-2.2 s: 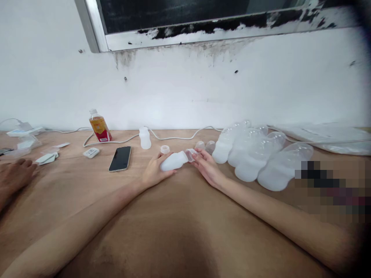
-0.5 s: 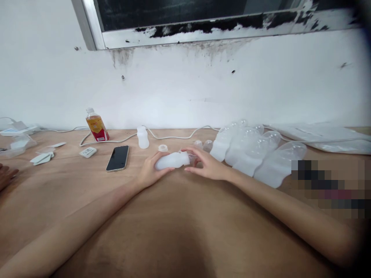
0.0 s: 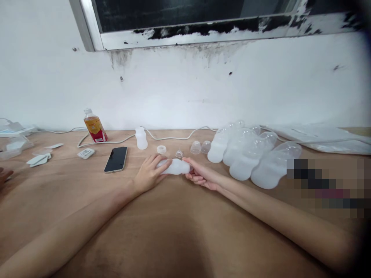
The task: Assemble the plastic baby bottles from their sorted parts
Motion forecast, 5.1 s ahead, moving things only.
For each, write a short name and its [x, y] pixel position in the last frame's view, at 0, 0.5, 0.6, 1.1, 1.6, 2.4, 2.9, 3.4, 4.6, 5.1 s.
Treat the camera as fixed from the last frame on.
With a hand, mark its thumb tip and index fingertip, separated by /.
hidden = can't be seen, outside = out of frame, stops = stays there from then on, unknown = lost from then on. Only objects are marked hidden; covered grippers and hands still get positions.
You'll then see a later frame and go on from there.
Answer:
frosted baby bottle body: [172, 166] [169, 163] [164, 158] [162, 155] [160, 154] [165, 160] [165, 163] [165, 167] [212, 165] [221, 161]
bottle collar with fitted nipple: [187, 167] [179, 155] [177, 153] [173, 148] [171, 147] [178, 156] [180, 159] [180, 164] [215, 152] [225, 148]
clear dome cap: [206, 147] [206, 147] [204, 147] [199, 147] [195, 148] [193, 154] [190, 158] [188, 163] [217, 145] [227, 139]
clear dome cap: [196, 147] [196, 147] [193, 144] [184, 146] stops
left hand: [169, 172]/[172, 161] [169, 170]/[167, 157] [167, 165]/[162, 154] [164, 161]/[159, 153] [162, 160]/[158, 153] [168, 166]/[164, 156] [169, 169]/[167, 157] [168, 170]/[168, 163] [178, 183]/[178, 168] [178, 183]/[177, 169]

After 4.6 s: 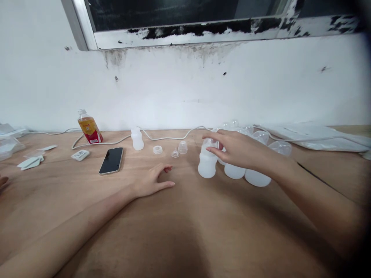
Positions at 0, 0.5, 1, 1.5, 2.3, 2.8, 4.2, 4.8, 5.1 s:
frosted baby bottle body: [208, 164] [216, 160] stops
bottle collar with fitted nipple: [209, 151] [219, 147] stops
clear dome cap: [211, 144] [222, 139] stops
translucent screw ring: [158, 149] [158, 149] [158, 149] [158, 149] [158, 149] [162, 153] [172, 164] [173, 174] [168, 164]
clear silicone nipple: [175, 154] [175, 154] [175, 154] [175, 154] [175, 154] [175, 154] [180, 159] [178, 165] [179, 162]
left hand: [174, 184]/[174, 168] [174, 183]/[174, 169] [174, 183]/[173, 170] [171, 196]/[174, 169] [171, 186]/[174, 171] [162, 159]/[163, 153] [162, 165]/[167, 157] [175, 183]/[174, 170] [170, 172]/[168, 160]
right hand: [211, 146]/[203, 139] [222, 143]/[221, 136] [217, 144]/[215, 135] [174, 190]/[170, 170] [175, 186]/[172, 173] [175, 152]/[174, 151] [181, 162]/[176, 156] [179, 167]/[173, 162] [178, 166]/[174, 159]

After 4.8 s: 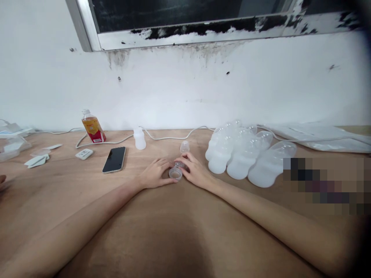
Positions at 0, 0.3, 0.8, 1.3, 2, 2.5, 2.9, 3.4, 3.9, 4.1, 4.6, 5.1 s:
translucent screw ring: [175, 174] [170, 164] [174, 166] [176, 168] [176, 167] [176, 169] [176, 167] [175, 169] [174, 166] [175, 166] [172, 166] [175, 169]
clear silicone nipple: [180, 164] [181, 162] [178, 164] [177, 165] [176, 164] [176, 166] [176, 165] [175, 166] [174, 163] [175, 164] [172, 165] [175, 167]
left hand: [177, 182]/[176, 169] [172, 171]/[171, 160] [174, 172]/[176, 159] [177, 178]/[182, 161] [173, 170]/[174, 165] [173, 171]/[174, 168] [174, 165]/[175, 162] [173, 167]/[174, 164] [172, 167]/[173, 163] stops
right hand: [181, 167]/[175, 162] [180, 165]/[176, 159] [177, 171]/[177, 164] [180, 166]/[177, 155] [180, 169]/[174, 162] [178, 171]/[173, 165] [177, 164]/[174, 161] [177, 165]/[173, 165] [179, 167]/[171, 162] [179, 167]/[171, 162] [178, 170]/[169, 163] [179, 169]/[173, 165]

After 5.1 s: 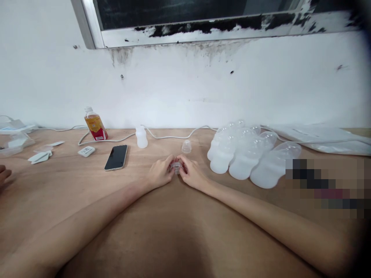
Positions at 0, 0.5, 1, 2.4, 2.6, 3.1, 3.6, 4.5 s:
translucent screw ring: [177, 168] [176, 167] [180, 158] [184, 155] [183, 155] [182, 158] stops
clear silicone nipple: [177, 165] [176, 164] [180, 160] [188, 155] [188, 154] [188, 158] stops
frosted baby bottle body: [141, 137] [141, 137] [142, 138] [168, 160] stops
left hand: [173, 168]/[175, 164] [172, 166]/[173, 164] [149, 136]/[136, 124] [172, 168]/[171, 155] stops
right hand: [181, 168]/[174, 163] [178, 165]/[175, 164] [179, 161]/[174, 152] [182, 161]/[186, 152] [183, 161]/[185, 150] [181, 164]/[179, 154] [183, 164]/[178, 156] [182, 160]/[183, 162]

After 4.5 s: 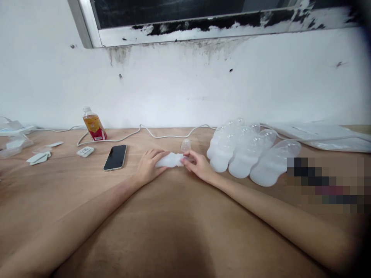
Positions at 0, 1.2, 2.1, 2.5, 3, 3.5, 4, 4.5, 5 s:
clear dome cap: [186, 145] [186, 145] [183, 145] [187, 138] [180, 148] [180, 148] [196, 135] [205, 137] [209, 135]
translucent screw ring: [181, 160] [180, 159] [165, 142] [171, 146] [174, 151] [176, 152] [194, 142] [204, 144] [207, 141]
clear silicone nipple: [186, 160] [186, 160] [167, 138] [175, 141] [179, 148] [180, 148] hidden hidden hidden
frosted baby bottle body: [168, 160] [168, 160] [159, 151] [162, 154] [165, 159] [166, 165] [193, 153] [203, 155] [204, 153]
left hand: [170, 167]/[170, 153] [169, 168]/[169, 153] [163, 155]/[158, 149] [167, 159]/[163, 149] [169, 164]/[165, 153] [171, 159]/[172, 162] [170, 168]/[171, 159] [171, 171]/[174, 166] [157, 191]/[163, 170]
right hand: [181, 159]/[182, 161] [180, 164]/[177, 155] [180, 150]/[179, 141] [185, 137]/[184, 132] [175, 149]/[176, 142] [177, 149]/[176, 143] [191, 141]/[191, 133] [199, 137]/[203, 132] [178, 197]/[169, 176]

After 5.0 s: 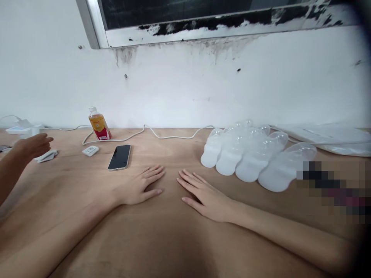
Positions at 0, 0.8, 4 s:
clear dome cap: [216, 137] hidden [200, 179]
translucent screw ring: [214, 144] hidden [190, 182]
frosted baby bottle body: [210, 155] [210, 156] [96, 129]
left hand: [162, 193]/[168, 172] [161, 191]/[166, 171] [120, 147]/[113, 139]
right hand: [183, 200]/[174, 178] [204, 147]/[203, 141] [193, 181]/[192, 172]

